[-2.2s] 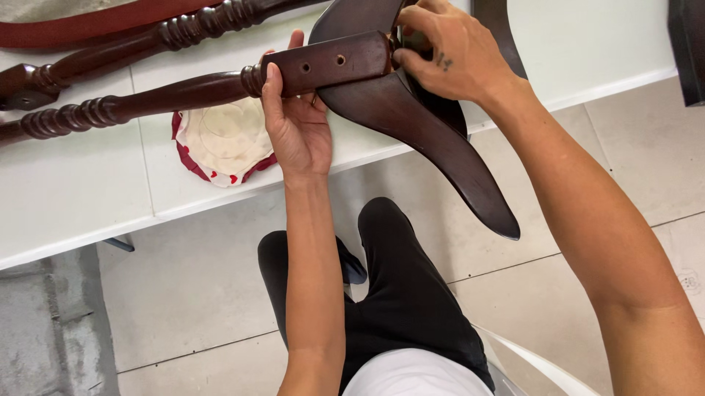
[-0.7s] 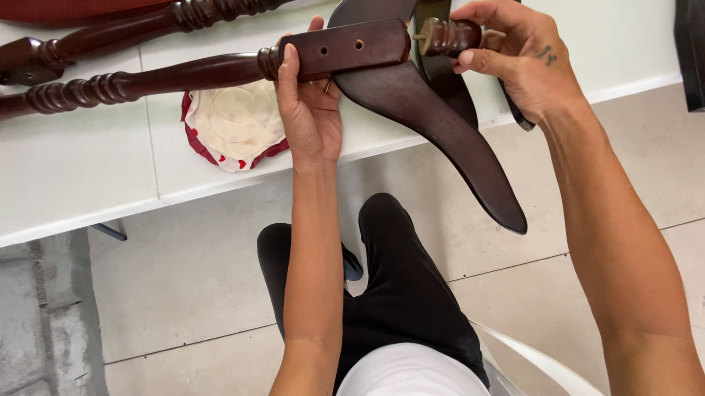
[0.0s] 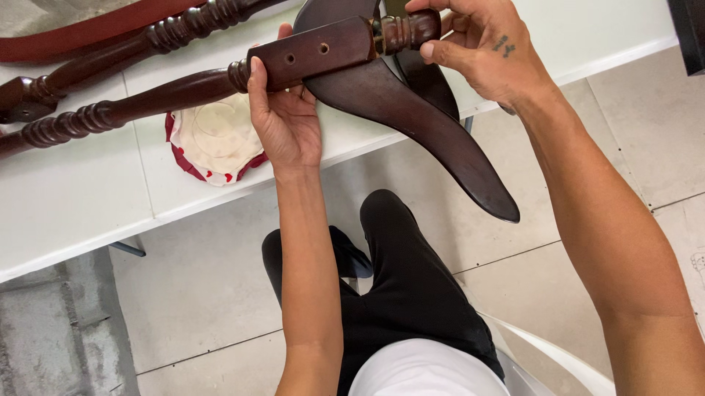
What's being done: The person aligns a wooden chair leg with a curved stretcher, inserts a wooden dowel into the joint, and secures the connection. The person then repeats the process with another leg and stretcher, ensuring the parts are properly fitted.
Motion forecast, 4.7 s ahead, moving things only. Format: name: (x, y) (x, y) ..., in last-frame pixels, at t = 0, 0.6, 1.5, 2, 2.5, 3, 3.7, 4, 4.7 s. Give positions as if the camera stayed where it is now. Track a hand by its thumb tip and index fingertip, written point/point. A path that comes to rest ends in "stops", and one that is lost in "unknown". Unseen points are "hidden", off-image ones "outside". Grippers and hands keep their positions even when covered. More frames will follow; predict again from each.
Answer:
right hand: (425, 51)/(414, 13) (420, 48)/(422, 7) (431, 38)/(419, 12) (418, 3)/(419, 11) (432, 29)/(425, 10) outside/(429, 33) (427, 5)/(431, 25) outside/(423, 11) outside/(435, 37)

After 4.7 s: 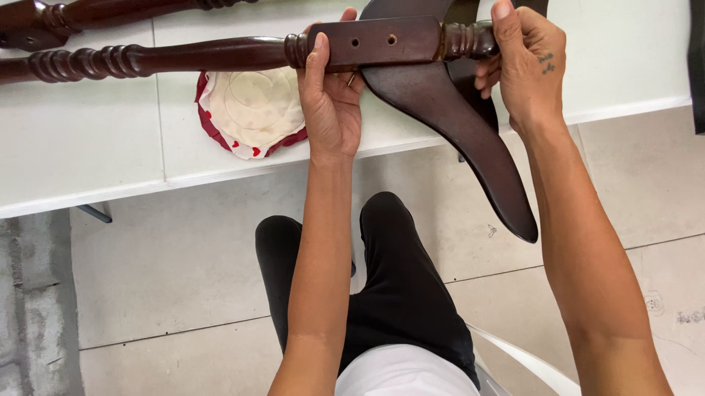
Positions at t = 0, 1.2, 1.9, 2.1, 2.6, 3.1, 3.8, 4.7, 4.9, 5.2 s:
right hand: (502, 4)/(491, 50) (506, 29)/(487, 20) (509, 3)/(489, 58) (507, 26)/(484, 51) (505, 29)/(488, 34) (506, 4)/(486, 49) (500, 29)/(489, 34) (500, 38)/(485, 20) (497, 22)/(484, 31) (502, 6)/(489, 60)

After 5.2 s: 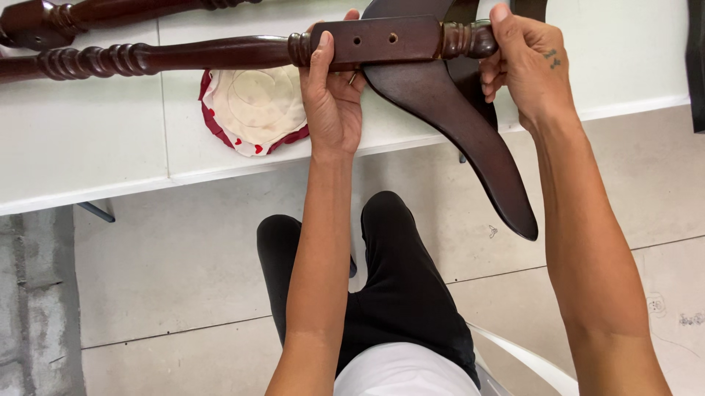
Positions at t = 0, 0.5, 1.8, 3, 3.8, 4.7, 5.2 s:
right hand: (499, 8)/(487, 61) (504, 24)/(478, 50) (499, 38)/(482, 27) (504, 11)/(480, 62) (494, 29)/(479, 39) (481, 30)/(473, 28) (481, 26)/(475, 42)

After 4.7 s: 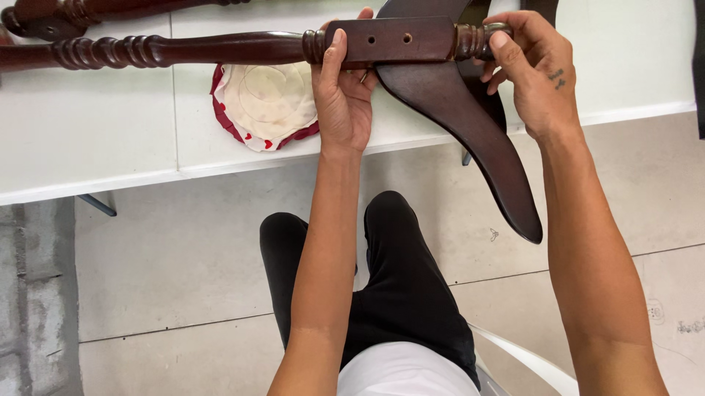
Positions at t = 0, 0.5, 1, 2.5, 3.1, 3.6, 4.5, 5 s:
short turned wooden end knob: (481, 42) (479, 43) (485, 44) (470, 52) (471, 51) (474, 53) (466, 53) (466, 53)
left hand: (338, 42)/(341, 27) (343, 45)/(341, 27) (340, 42)/(343, 26) (351, 44)/(348, 27) (354, 47)/(343, 26) (349, 42)/(345, 29) (351, 45)/(352, 34) (353, 47)/(347, 34)
right hand: (496, 30)/(486, 28) (495, 26)/(487, 42) (483, 66)/(487, 27) (486, 63)/(491, 60) (483, 64)/(493, 71) (473, 76)/(484, 42) (483, 63)/(490, 55) (483, 65)/(490, 61)

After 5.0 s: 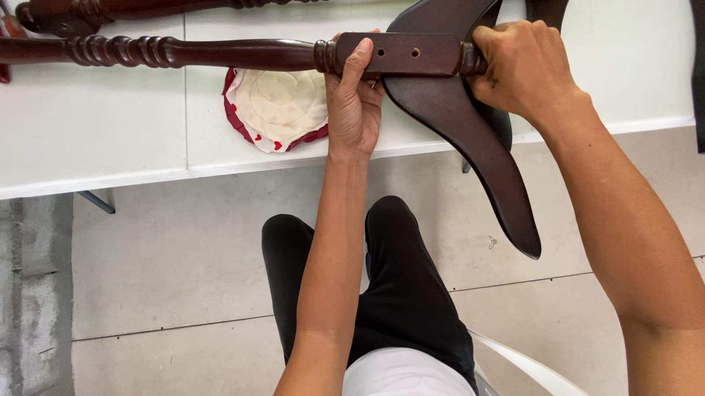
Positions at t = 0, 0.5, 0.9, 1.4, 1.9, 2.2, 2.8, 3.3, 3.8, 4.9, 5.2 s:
right hand: (490, 70)/(498, 66) (489, 68)/(499, 71) (486, 78)/(493, 77) (480, 71)/(496, 44) (485, 64)/(497, 52) (495, 63)/(501, 61) (497, 61)/(501, 62) (485, 65)/(496, 56) (484, 62)/(500, 48) (492, 65)/(502, 68) (492, 66)/(502, 70)

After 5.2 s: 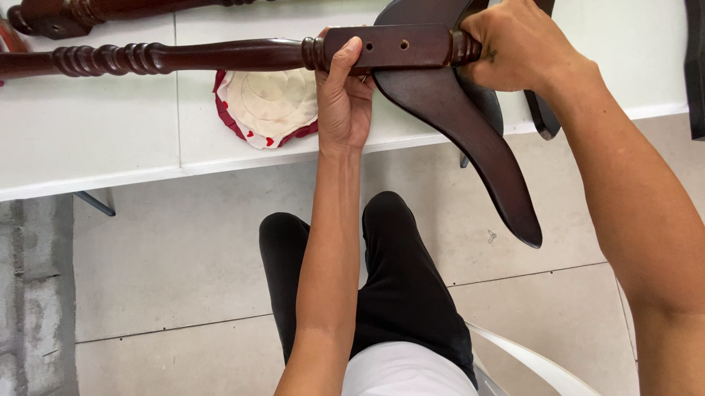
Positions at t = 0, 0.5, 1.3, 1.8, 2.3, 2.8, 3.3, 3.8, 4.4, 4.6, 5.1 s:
short turned wooden end knob: (466, 47) (467, 47) (468, 47) (463, 52) (474, 47) (471, 46) (475, 40) (479, 42) (483, 49) (484, 47) (477, 43)
left hand: (353, 49)/(339, 27) (355, 50)/(341, 26) (355, 50)/(343, 25) (351, 48)/(343, 35) (349, 45)/(346, 41) (344, 40)/(348, 37) (322, 42)/(338, 29) (336, 46)/(342, 38) (345, 49)/(353, 32) (345, 52)/(350, 35) (340, 60)/(343, 44)
right hand: (480, 61)/(490, 65) (480, 67)/(493, 65) (480, 73)/(485, 67) (470, 71)/(480, 66) (472, 61)/(491, 18) (389, 122)/(393, 106) (383, 100)/(417, 21) (388, 105)/(432, 25) (386, 111)/(432, 30) (386, 115)/(433, 32) (378, 113)/(427, 33)

